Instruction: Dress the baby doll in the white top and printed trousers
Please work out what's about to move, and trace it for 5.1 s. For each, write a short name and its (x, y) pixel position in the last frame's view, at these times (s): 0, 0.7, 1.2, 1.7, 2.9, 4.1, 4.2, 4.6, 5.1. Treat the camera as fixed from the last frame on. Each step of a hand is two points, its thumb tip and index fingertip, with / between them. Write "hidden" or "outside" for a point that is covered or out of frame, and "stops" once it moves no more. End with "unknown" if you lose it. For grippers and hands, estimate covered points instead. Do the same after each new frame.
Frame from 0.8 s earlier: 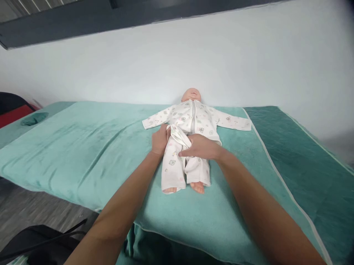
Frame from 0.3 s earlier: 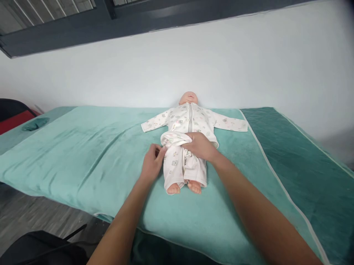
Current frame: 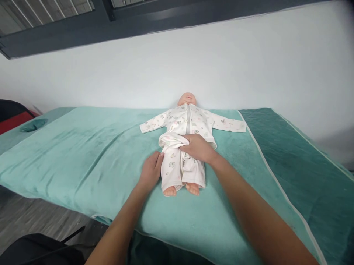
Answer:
white long-sleeved baby top: (188, 122) (184, 120) (182, 119) (183, 124) (177, 121) stops
left hand: (163, 153)/(161, 163) (180, 139)/(178, 132) (161, 124)/(162, 125) (139, 132)/(139, 135) (167, 145)/(167, 144) (164, 148)/(162, 148) (165, 148)/(163, 147) (164, 151)/(163, 149) (165, 147)/(163, 147)
right hand: (183, 147)/(180, 148) (187, 134)/(192, 131) (197, 126)/(199, 129) (242, 136)/(241, 129) (197, 156)/(200, 152) (205, 150)/(203, 152) (205, 150)/(203, 151) (205, 153)/(204, 152) (201, 155)/(203, 151)

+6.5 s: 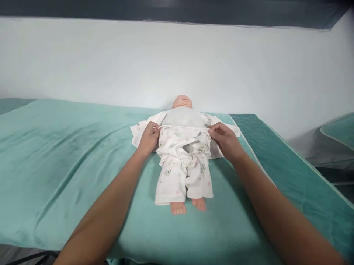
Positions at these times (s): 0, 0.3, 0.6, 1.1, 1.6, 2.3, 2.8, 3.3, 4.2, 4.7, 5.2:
left hand: (163, 129)/(160, 130) (165, 132)/(161, 133) (172, 130)/(172, 128) (168, 117)/(166, 119) (170, 123)/(165, 131) unknown
right hand: (209, 131)/(212, 134) (204, 126)/(206, 129) (203, 127)/(205, 129) (203, 122)/(205, 127) (205, 132)/(205, 129) (198, 137)/(197, 133) (198, 135)/(196, 127) (199, 136)/(197, 129) (198, 139)/(200, 133) (198, 134)/(198, 132) unknown

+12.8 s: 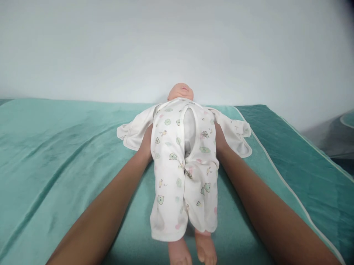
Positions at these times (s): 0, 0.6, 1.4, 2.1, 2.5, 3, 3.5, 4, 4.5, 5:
printed baby trousers: (185, 165) (183, 162) (181, 163) (181, 163) (183, 164) (188, 186) (184, 195) (182, 186) (184, 209) (185, 181)
left hand: (163, 125)/(164, 127) (157, 122)/(160, 118) (163, 107)/(164, 111) (163, 107)/(162, 110) (159, 128)/(162, 116) (148, 152)/(156, 148) (147, 152)/(155, 147) (146, 151)/(154, 146) (145, 151)/(153, 147) (164, 164)/(170, 155)
right hand: (200, 128)/(203, 132) (205, 122)/(204, 119) (195, 110)/(195, 112) (192, 105)/(193, 109) (202, 129)/(198, 115) (190, 241)/(183, 235) (174, 258)/outside (214, 232)/(208, 216) outside (206, 174)/(198, 165)

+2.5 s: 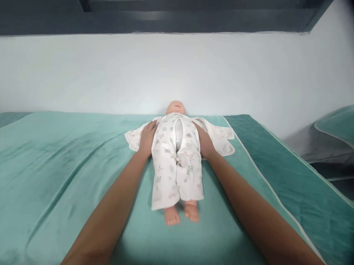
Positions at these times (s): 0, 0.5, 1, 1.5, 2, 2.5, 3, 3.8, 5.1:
white long-sleeved baby top: (217, 137) (217, 137) (217, 137) (217, 137) (217, 137) (217, 137) (217, 137) (217, 137) (183, 136)
printed baby trousers: (177, 158) (178, 164) (176, 168) (176, 166) (176, 172) (179, 167) (177, 158) (178, 162) (174, 175)
left hand: (160, 133)/(162, 124) (151, 153)/(156, 149) (149, 152)/(156, 149) (148, 152)/(155, 148) (148, 152)/(154, 149) (163, 162)/(168, 155) (171, 156)/(171, 146) (159, 158)/(158, 162) (134, 146)/(129, 144)
right hand: (192, 133)/(189, 123) (181, 209)/(177, 205) (169, 217)/(169, 223) (201, 209)/(197, 197) (206, 241)/(206, 247) (197, 169)/(191, 162) (189, 157)/(187, 154) (192, 162)/(192, 163) (185, 134)/(184, 138)

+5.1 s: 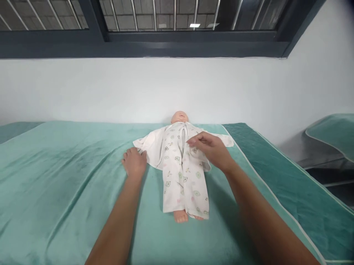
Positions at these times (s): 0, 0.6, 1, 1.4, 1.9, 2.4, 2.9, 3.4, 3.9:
white long-sleeved baby top: (189, 142) (181, 138) (184, 140) (183, 144) stops
left hand: (143, 152)/(138, 150) (155, 136)/(154, 141) (176, 129)/(179, 134) (178, 121)/(181, 123) (177, 121)/(177, 122) (178, 121)/(179, 121) (181, 122)/(179, 120) (177, 123)/(178, 123) (177, 124)/(180, 123)
right hand: (192, 140)/(192, 144) (185, 125)/(188, 130) (190, 124)/(189, 127) (184, 124)/(187, 127) (184, 118)/(185, 122) (179, 121)/(180, 122) (180, 126)/(180, 122) (179, 127)/(180, 122) (186, 124)/(181, 126)

